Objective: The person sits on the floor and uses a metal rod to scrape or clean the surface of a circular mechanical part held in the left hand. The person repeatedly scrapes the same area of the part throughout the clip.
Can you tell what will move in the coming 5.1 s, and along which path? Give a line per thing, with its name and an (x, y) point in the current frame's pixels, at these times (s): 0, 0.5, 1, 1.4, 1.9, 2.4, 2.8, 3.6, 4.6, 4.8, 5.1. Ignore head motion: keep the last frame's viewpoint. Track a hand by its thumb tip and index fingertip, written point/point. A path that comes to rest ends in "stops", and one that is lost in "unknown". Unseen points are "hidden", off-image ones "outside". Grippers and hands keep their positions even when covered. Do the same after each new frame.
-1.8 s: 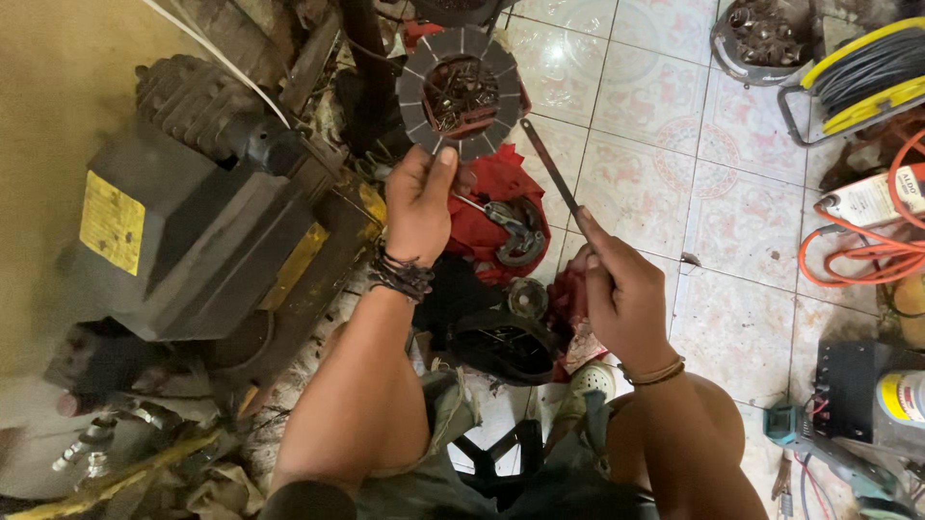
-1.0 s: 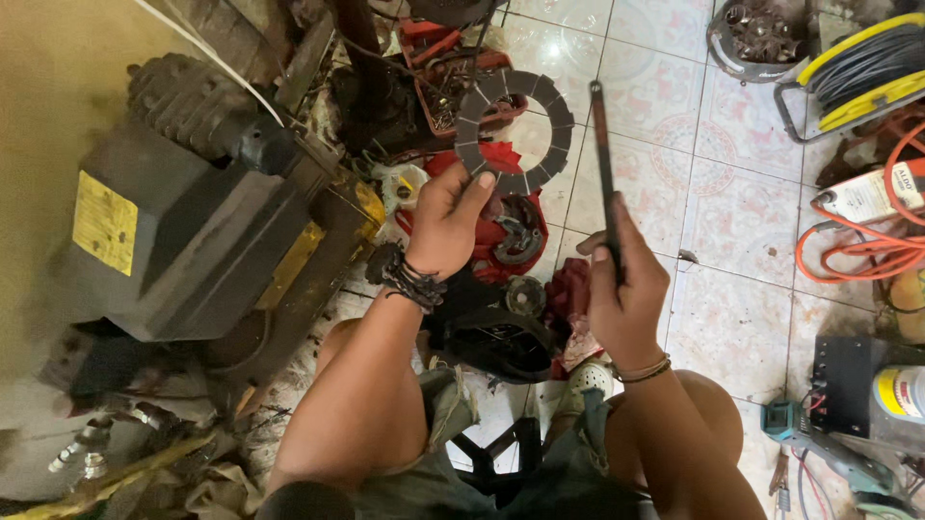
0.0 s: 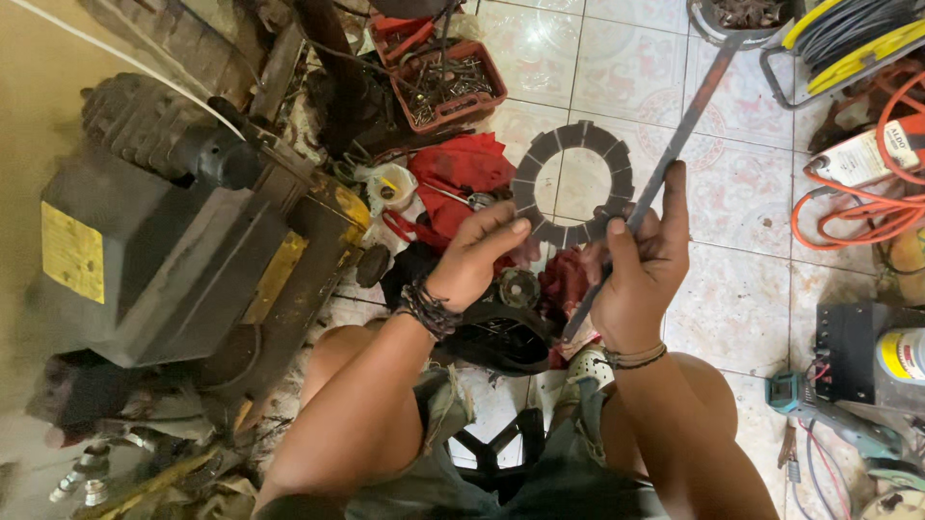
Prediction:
dark grooved clutch plate ring: (572, 185) (576, 183) (578, 182) (539, 150) (488, 119) (486, 119) (473, 116) (478, 117) (479, 119) (491, 126) (470, 115)
thin metal hacksaw blade: (653, 186) (651, 193) (652, 191) (628, 184) (529, 214) (526, 214) stops
left hand: (521, 221)/(526, 238) (544, 240)/(549, 253) (555, 220)/(552, 254) (514, 200)/(519, 224) (469, 178)/(484, 196) (463, 175)/(484, 181) (458, 171)/(477, 182) (463, 176)/(476, 195) (460, 176)/(476, 197) (473, 181)/(487, 198) (460, 169)/(475, 180)
right hand: (617, 223)/(675, 179) (619, 226)/(675, 181) (618, 223)/(679, 178) (606, 230)/(646, 172) (558, 260)/(532, 214) (556, 261)/(525, 211) stops

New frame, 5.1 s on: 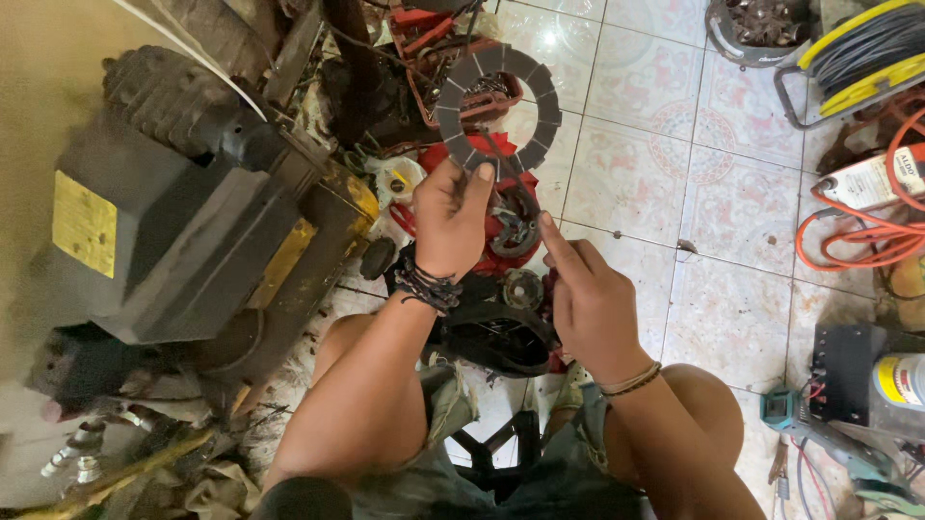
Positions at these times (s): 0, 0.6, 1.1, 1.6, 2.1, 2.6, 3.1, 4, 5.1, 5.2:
dark grooved clutch plate ring: (499, 111) (522, 125) (511, 124) (509, 125) (521, 127) (497, 116) (508, 126) (508, 125) (494, 119) (494, 117)
left hand: (484, 165)/(498, 176) (497, 177)/(509, 208) (488, 176)/(500, 203) (485, 176)/(506, 202) (492, 184)/(504, 201) (477, 172)/(492, 191) (492, 165)/(507, 182) (487, 181)/(495, 202) (476, 166)/(490, 193) (470, 172)/(484, 199)

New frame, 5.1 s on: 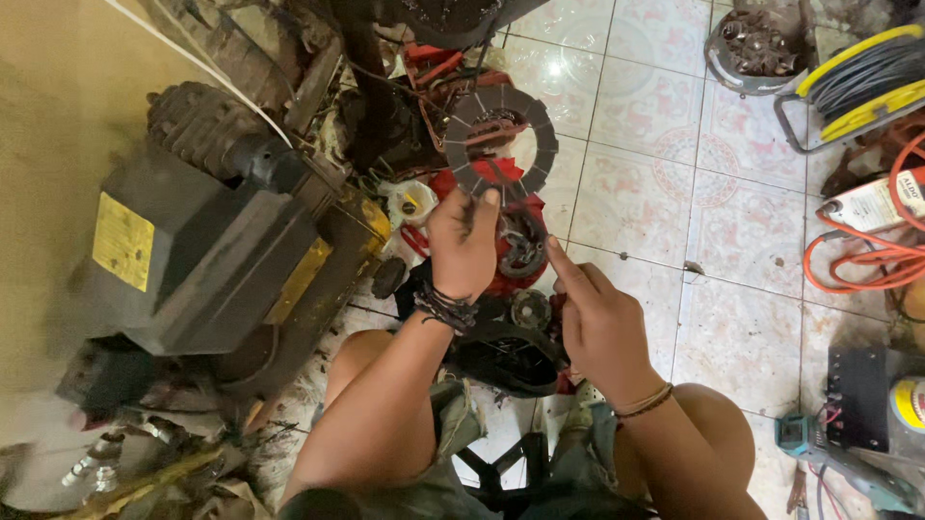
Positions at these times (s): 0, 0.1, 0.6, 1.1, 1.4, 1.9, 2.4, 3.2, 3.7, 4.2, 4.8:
dark grooved clutch plate ring: (502, 144) (501, 143) (504, 147) (514, 150) (498, 143) (497, 142) (509, 151) (495, 142) (508, 148) (523, 160) (512, 157)
left hand: (485, 188)/(498, 213) (479, 193)/(492, 219) (491, 193)/(504, 214) (500, 201)/(508, 219) (482, 194)/(493, 216) (479, 190)/(498, 209) (492, 186)/(505, 214) (479, 188)/(497, 201) (488, 192)/(505, 214) (503, 199)/(513, 221) (494, 194)/(512, 210)
right hand: (578, 292)/(550, 241) (576, 290)/(550, 239) (576, 290)/(548, 238) (576, 287)/(548, 236) (579, 297)/(549, 243) (578, 293)/(547, 242) (577, 290)/(546, 238) (583, 295)/(550, 243) (576, 286)/(545, 234) (572, 277)/(543, 223) (577, 293)/(547, 239)

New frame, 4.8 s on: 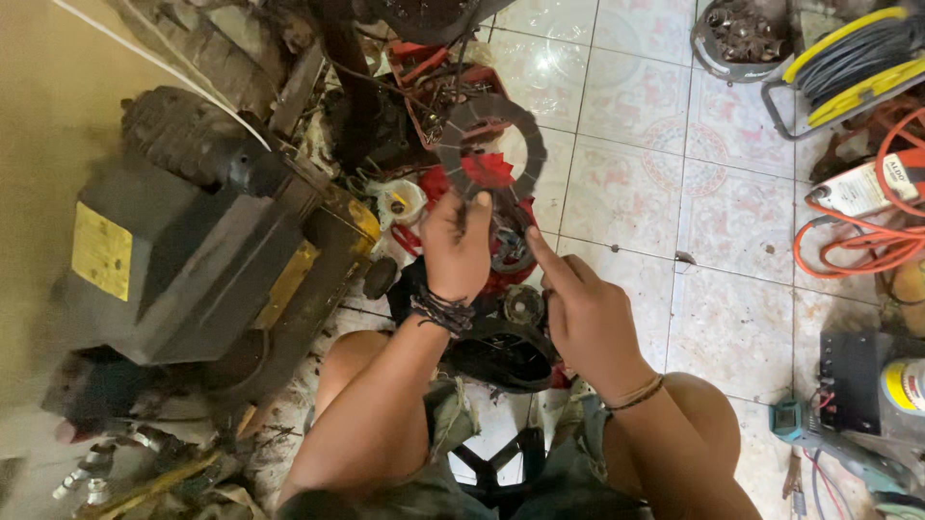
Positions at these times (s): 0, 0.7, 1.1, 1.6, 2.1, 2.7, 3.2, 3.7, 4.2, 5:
dark grooved clutch plate ring: (491, 152) (472, 140) (471, 139) (492, 152) (510, 157) (477, 141) (510, 160) (480, 146) (443, 124) (524, 148)
thin metal hacksaw blade: (533, 235) (532, 236) (531, 237) (533, 232) (536, 227) (534, 237) (534, 227) (532, 236) (535, 239) (558, 224)
left hand: (475, 190)/(494, 206) (453, 191)/(469, 214) (460, 187)/(477, 205) (478, 200)/(489, 222) (492, 206)/(501, 225) (464, 188)/(480, 213) (493, 207)/(503, 229) (470, 195)/(481, 216) (430, 175)/(452, 188) (489, 195)/(511, 199)
right hand: (561, 287)/(529, 233) (562, 287)/(530, 237) (563, 291)/(529, 238) (564, 283)/(531, 230) (566, 280)/(534, 227) (566, 289)/(531, 237) (566, 278)/(533, 225) (567, 290)/(529, 238) (578, 289)/(539, 243) (584, 267)/(559, 221)

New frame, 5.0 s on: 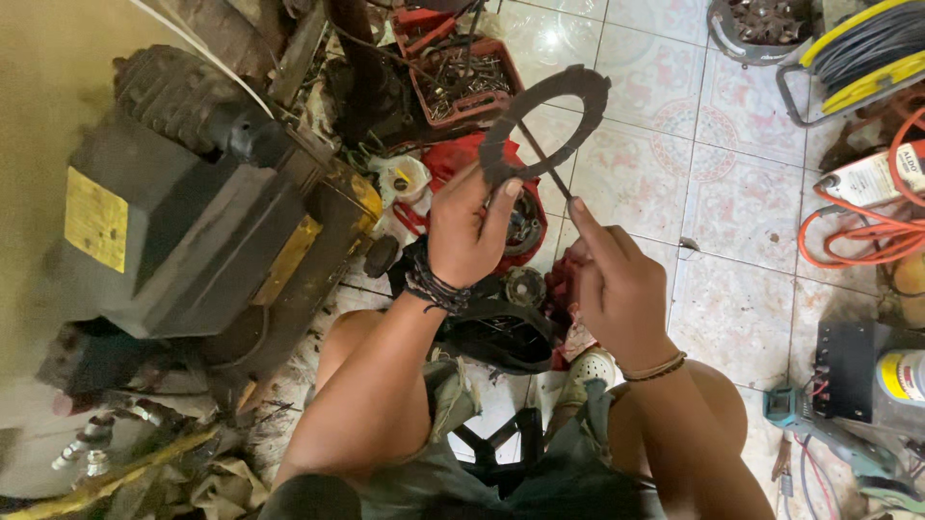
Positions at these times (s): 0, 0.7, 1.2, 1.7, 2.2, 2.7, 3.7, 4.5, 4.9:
dark grooved clutch plate ring: (545, 124) (508, 110) (532, 130) (496, 117) (529, 143) (498, 122) (474, 84) (510, 108) (501, 104)
thin metal hacksaw blade: (575, 207) (556, 207) (554, 204) (548, 216) (553, 207) (552, 217) (580, 205) (562, 206) (555, 211)
left hand: (506, 174)/(528, 178) (492, 168)/(508, 178) (513, 183)/(523, 210) (477, 168)/(495, 192) (509, 188)/(515, 215) (483, 171)/(497, 197) (457, 149)/(479, 160) (488, 164)/(510, 178) (484, 158)/(503, 173)
right hand: (600, 251)/(577, 203) (587, 257)/(558, 205) (584, 256)/(557, 201) (584, 271)/(549, 216) (582, 262)/(552, 204) (588, 273)/(553, 217) (614, 257)/(583, 211) (593, 258)/(565, 205) (587, 262)/(553, 213)

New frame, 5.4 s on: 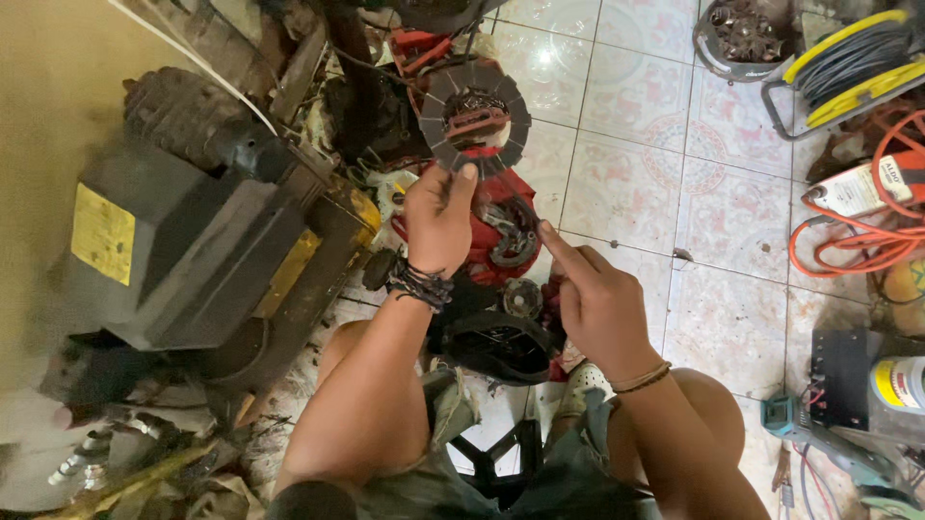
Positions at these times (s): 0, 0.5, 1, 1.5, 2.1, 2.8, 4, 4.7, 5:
dark grooved clutch plate ring: (476, 121) (444, 104) (456, 109) (455, 109) (458, 111) (473, 123) (492, 112) (513, 126) (512, 129)
thin metal hacksaw blade: (543, 225) (553, 227) (548, 223) (547, 224) (546, 223) (543, 224) (555, 213) stops
left hand: (461, 168)/(482, 192) (435, 156)/(453, 168) (445, 157)/(465, 161) (445, 159)/(463, 170) (450, 156)/(468, 168) (460, 172)/(476, 185) (472, 171)/(492, 187) (496, 170)/(510, 186) (497, 177)/(510, 194)
right hand: (577, 275)/(542, 229) (590, 274)/(552, 233) (586, 269)/(547, 225) (582, 272)/(544, 229) (582, 270)/(543, 227) (579, 273)/(543, 226) (581, 261)/(559, 211) (571, 254)/(564, 204) (566, 260)/(553, 211)

